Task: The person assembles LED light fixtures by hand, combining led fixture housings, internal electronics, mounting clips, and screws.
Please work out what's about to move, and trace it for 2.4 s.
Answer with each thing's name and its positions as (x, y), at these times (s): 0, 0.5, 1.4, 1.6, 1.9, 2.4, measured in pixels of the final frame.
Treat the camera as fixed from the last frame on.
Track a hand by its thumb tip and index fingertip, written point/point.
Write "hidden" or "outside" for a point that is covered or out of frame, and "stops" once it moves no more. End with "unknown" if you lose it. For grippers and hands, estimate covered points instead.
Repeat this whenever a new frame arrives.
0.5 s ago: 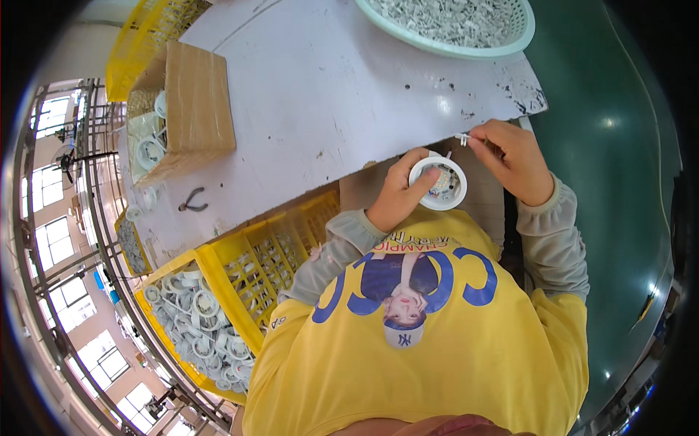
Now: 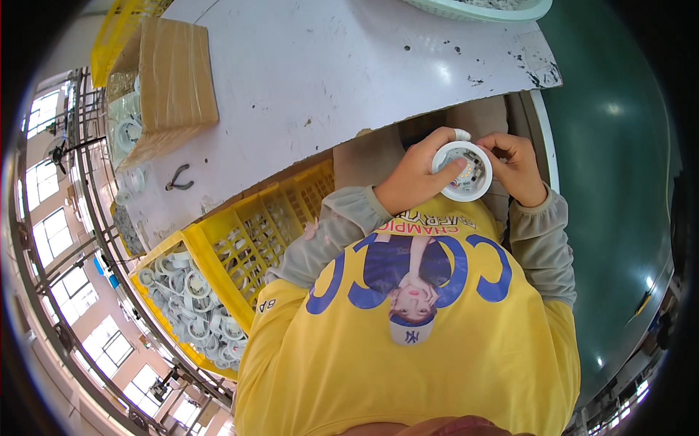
round white LED fixture housing: (462, 171) (460, 175) (460, 183) (458, 183) (457, 185) (454, 188)
left hand: (464, 163)/(465, 140) (463, 167)/(463, 152) (459, 175)/(459, 162) (460, 177)/(456, 161) (457, 174)/(458, 165) (457, 166)/(452, 171)
right hand: (478, 151)/(475, 151) (479, 158)/(471, 153) (470, 182)/(471, 174) (471, 178)/(473, 169) (471, 180)/(471, 171) (467, 180)/(467, 173)

